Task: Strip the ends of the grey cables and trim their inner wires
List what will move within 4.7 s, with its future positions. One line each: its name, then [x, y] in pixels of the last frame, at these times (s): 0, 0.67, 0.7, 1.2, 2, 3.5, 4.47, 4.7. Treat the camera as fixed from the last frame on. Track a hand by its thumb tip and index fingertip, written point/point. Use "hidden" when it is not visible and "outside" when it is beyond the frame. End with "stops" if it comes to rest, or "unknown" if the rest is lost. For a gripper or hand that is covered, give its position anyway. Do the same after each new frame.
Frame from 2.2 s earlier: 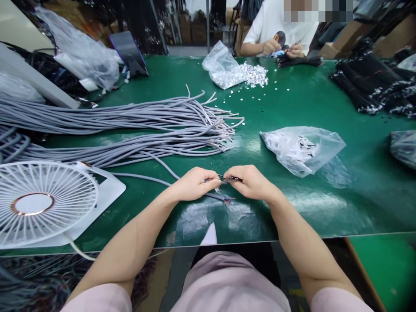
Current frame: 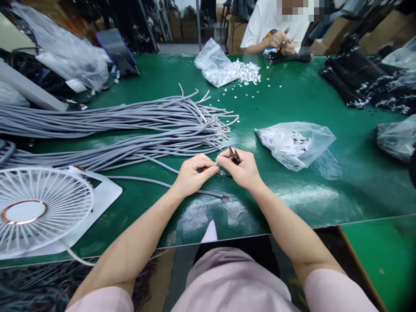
black thread snips: [235, 157] [228, 176] [228, 176] hidden hidden [228, 153] [230, 153] [228, 149]
grey cable: [207, 169] [205, 167] [205, 167] [206, 175] [203, 182] [201, 165] stops
left hand: [219, 169]/[218, 170] [215, 162]/[212, 167] [215, 163]/[212, 167] [215, 166]/[209, 168] [219, 169]/[211, 174] [211, 163]/[209, 161] [208, 159]/[206, 160] [205, 159]/[203, 158]
right hand: [218, 159]/[220, 163] [218, 174]/[215, 177] [218, 174]/[215, 178] [226, 164]/[229, 178] [221, 173]/[232, 184] [213, 158]/[215, 160] [210, 157]/[210, 159] [210, 155]/[211, 158]

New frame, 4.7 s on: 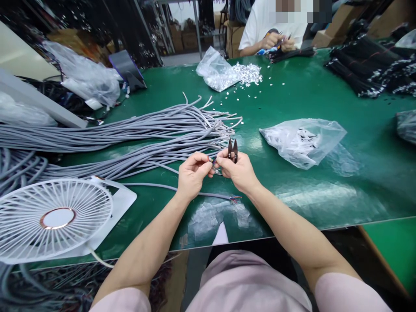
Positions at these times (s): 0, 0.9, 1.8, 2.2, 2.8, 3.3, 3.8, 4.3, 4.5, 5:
black thread snips: [233, 152] [232, 158] [230, 157] [230, 162] [225, 169] [222, 174] [219, 179] [217, 183] [218, 183] [224, 181]
grey cable: [205, 167] [207, 169] [207, 169] [207, 175] [203, 174] [202, 175] [199, 176] [201, 177] stops
left hand: [212, 162]/[209, 162] [219, 169]/[211, 167] [214, 167]/[214, 169] [218, 176]/[213, 170] [214, 180]/[216, 170] [216, 180]/[220, 167] [211, 178]/[215, 167] [213, 176]/[215, 175] [214, 177]/[216, 176] [213, 170]/[211, 177]
right hand: [216, 158]/[217, 161] [218, 162]/[217, 166] [219, 164]/[218, 167] [217, 167]/[217, 170] [223, 166]/[221, 170] [219, 177]/[216, 173] [214, 183]/[216, 179] [212, 186]/[218, 187] [213, 187]/[219, 189] [215, 186]/[215, 189]

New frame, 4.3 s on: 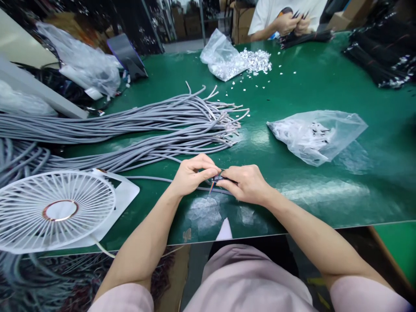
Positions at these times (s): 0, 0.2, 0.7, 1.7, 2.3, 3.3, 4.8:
black thread snips: [222, 179] [224, 179] [230, 177] [343, 141] [230, 170] [289, 168] [289, 168]
grey cable: [205, 172] [209, 173] [207, 172] [215, 175] [205, 172] [207, 200] [206, 212]
left hand: [218, 172]/[220, 170] [219, 172]/[221, 171] [219, 165]/[216, 172] [219, 178]/[218, 172] [221, 174]/[221, 168] [211, 161]/[211, 160] [181, 159]/[175, 156]
right hand: [217, 182]/[223, 183] [218, 183]/[223, 184] [220, 182]/[220, 184] [315, 133]/[314, 129] [228, 172]/[218, 169] [241, 172]/[237, 174] [214, 151]/[215, 147]

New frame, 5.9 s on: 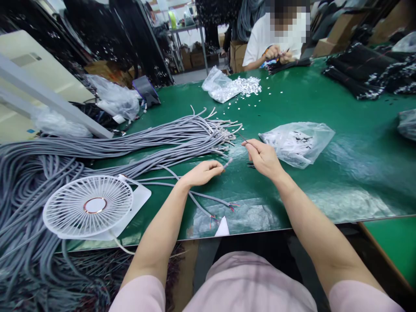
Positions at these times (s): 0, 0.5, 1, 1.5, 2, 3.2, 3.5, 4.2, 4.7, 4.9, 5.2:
thin metal pick tool: [243, 146] [240, 148] [237, 158] [235, 159] [233, 162] [240, 164] [245, 150] [238, 163] stops
left hand: [225, 168]/[224, 174] [228, 176]/[227, 175] [221, 164]/[225, 159] [222, 164]/[226, 160] [225, 167]/[229, 163] [226, 167]/[227, 168] [225, 166]/[226, 170] [226, 168]/[227, 171] stops
right hand: [247, 145]/[241, 145] [246, 154]/[239, 152] [243, 161]/[237, 159] [241, 162]/[234, 160] [237, 163]/[229, 163] [245, 167]/[240, 166] [250, 156]/[244, 154] [242, 166]/[239, 167] [243, 166]/[240, 167] stops

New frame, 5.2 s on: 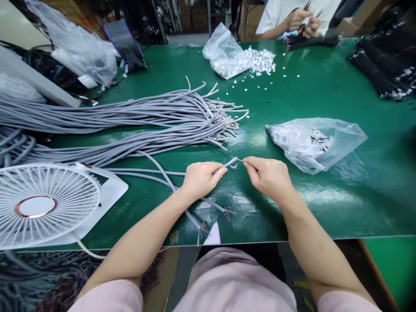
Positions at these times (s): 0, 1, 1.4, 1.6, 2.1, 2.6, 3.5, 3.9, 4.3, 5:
black thread snips: [275, 169] [275, 169] [275, 169] [275, 169] [275, 169] [275, 169] [275, 169] [275, 169] [275, 169] [263, 158]
grey cable: [222, 167] [220, 179] [221, 170] [221, 173] [219, 170] [220, 174] [213, 167] [217, 165] [211, 165] [212, 166]
thin metal pick tool: [242, 160] [236, 169] [249, 154] [245, 164] [240, 163] [241, 161] [242, 157] [241, 160] [236, 169] [227, 165]
left hand: [225, 169]/[223, 172] [225, 185]/[226, 186] [227, 174]/[225, 176] [227, 176]/[225, 179] [225, 174]/[225, 175] [226, 177]/[224, 181] [226, 169]/[221, 172] [223, 167]/[224, 160] [218, 164]/[218, 162] [221, 160]/[220, 169]
right hand: [247, 163]/[243, 163] [229, 181]/[230, 185] [240, 172]/[233, 161] [236, 171]/[233, 169] [229, 172]/[231, 174] [232, 174]/[228, 174] [222, 167]/[219, 161] [226, 166]/[220, 168] [242, 170]/[240, 164] [256, 158]/[252, 152]

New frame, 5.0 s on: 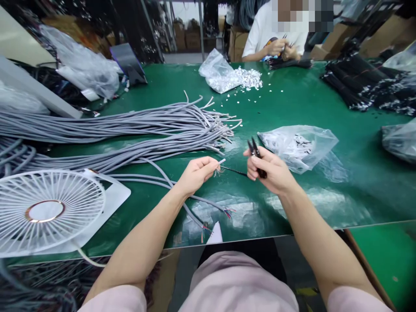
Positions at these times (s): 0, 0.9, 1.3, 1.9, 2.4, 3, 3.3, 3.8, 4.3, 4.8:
black thread snips: [257, 159] [243, 171] [262, 151] [241, 174] [254, 163] [253, 165] [240, 176] [242, 159] [240, 158] hidden
grey cable: [213, 167] [215, 167] [219, 172] [221, 180] [217, 172] [219, 174] [219, 177] [217, 174] [222, 180] [217, 174]
left hand: [221, 161]/[220, 171] [223, 164]/[220, 169] [226, 171]/[223, 177] [229, 180]/[225, 186] [226, 171]/[224, 176] [230, 173]/[227, 176] [230, 179]/[227, 181] [227, 175]/[223, 178] [230, 181]/[225, 186] [231, 173]/[223, 178]
right hand: [252, 158]/[248, 154] [235, 170]/[230, 171] [254, 150]/[251, 149] [238, 174]/[233, 177] [238, 166]/[232, 162] [238, 166]/[233, 166] [235, 176]/[228, 176] [229, 170]/[232, 172] [228, 164]/[232, 169] [228, 171]/[234, 175]

